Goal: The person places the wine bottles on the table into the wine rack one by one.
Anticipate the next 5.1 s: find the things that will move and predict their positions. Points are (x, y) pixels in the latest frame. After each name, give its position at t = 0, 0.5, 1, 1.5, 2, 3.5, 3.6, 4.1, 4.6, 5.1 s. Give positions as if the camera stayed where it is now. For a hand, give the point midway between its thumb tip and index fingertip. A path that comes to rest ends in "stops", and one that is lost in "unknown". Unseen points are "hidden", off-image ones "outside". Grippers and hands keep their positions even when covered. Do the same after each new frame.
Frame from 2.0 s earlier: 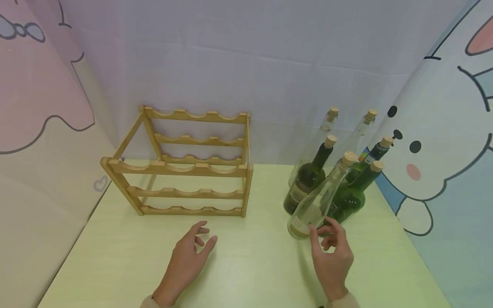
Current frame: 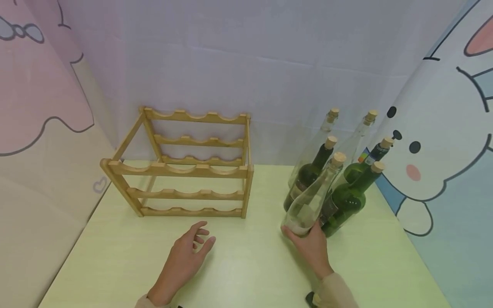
clear glass wine bottle with white and gold label: (309, 203) (305, 203) (303, 205) (299, 209) (295, 212) (271, 233) (271, 235) (267, 242) (266, 246) (261, 247)
left hand: (211, 230) (203, 223) (204, 225) (204, 221) (205, 220) (245, 233) (239, 232) (233, 243) (225, 253) (220, 254)
right hand: (295, 220) (293, 223) (295, 229) (298, 229) (299, 232) (298, 240) (299, 240) (299, 246) (296, 250) (293, 251)

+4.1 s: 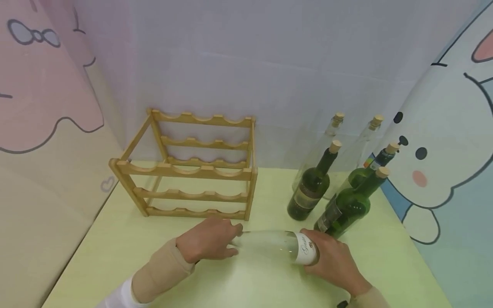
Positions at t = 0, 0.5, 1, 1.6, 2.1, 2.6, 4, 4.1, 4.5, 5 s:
clear glass wine bottle with white and gold label: (270, 245) (268, 249) (264, 250) (255, 248) (246, 242) (237, 236) (200, 229) (197, 229) (187, 226) (179, 222)
left hand: (236, 245) (228, 254) (223, 255) (208, 256) (200, 253) (191, 249) (156, 254) (153, 253) (144, 255) (136, 257)
right hand: (302, 249) (299, 253) (296, 254) (290, 251) (288, 237) (289, 217) (261, 167) (259, 164) (253, 153) (252, 154)

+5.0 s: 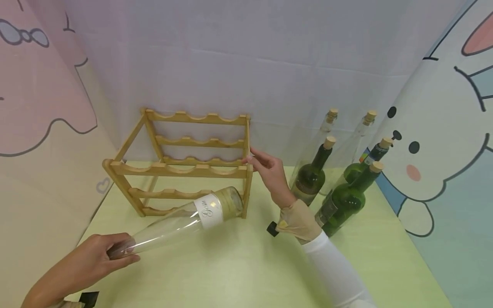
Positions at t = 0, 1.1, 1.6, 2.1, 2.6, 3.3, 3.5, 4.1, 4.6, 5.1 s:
clear glass wine bottle with white and gold label: (176, 222) (177, 220) (184, 222) (195, 221) (203, 218) (210, 211) (215, 209) (221, 200) (224, 191) (225, 184)
left hand: (132, 258) (138, 264) (150, 273) (167, 273) (180, 273) (196, 262) (204, 259) (219, 258) (222, 251) (225, 237)

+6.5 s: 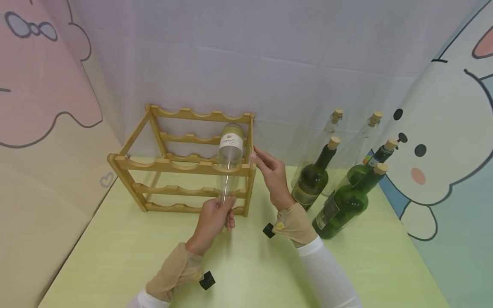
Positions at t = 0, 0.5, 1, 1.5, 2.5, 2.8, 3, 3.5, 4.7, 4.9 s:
left hand: (234, 203) (235, 199) (232, 208) (232, 205) (229, 204) (222, 205) (216, 208) (200, 197) (294, 228) (294, 228)
right hand: (253, 151) (253, 151) (253, 151) (253, 151) (255, 153) (262, 175) (271, 195) (318, 222) (335, 216) (332, 216)

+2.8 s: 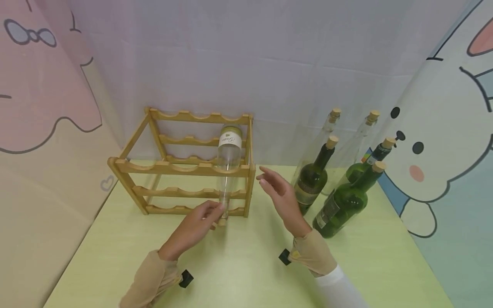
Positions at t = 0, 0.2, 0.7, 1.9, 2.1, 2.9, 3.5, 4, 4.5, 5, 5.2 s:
green wine bottle with white and grey label: (347, 203) (347, 203) (347, 203) (347, 203) (346, 203) (347, 204) (353, 211) (361, 219) (365, 222) (365, 225) (363, 226)
left hand: (223, 206) (216, 209) (201, 198) (294, 227) (294, 227) (295, 230) (292, 231) unknown
right hand: (261, 175) (271, 195) (318, 221) (335, 214) (332, 215) (327, 215) (330, 223) (338, 231) (344, 237) (350, 241) (353, 243)

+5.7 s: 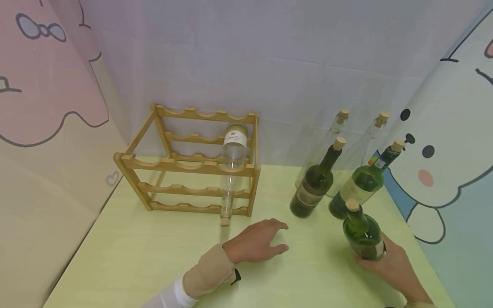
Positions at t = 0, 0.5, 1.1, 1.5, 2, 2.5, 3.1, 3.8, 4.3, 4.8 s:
green wine bottle with white and grey label: (364, 234) (358, 237) (351, 245) (348, 247) (345, 249) (342, 251) (340, 253) (336, 248) (333, 240) (329, 234)
left hand: (288, 238) (287, 237) (292, 232) (302, 233) (315, 248) (319, 259) (310, 273) (302, 263) (296, 255) (288, 249)
right hand: (359, 246) (359, 248) (361, 250) (364, 249) (365, 248) (366, 249) (365, 252) (360, 249) (358, 241) (364, 233)

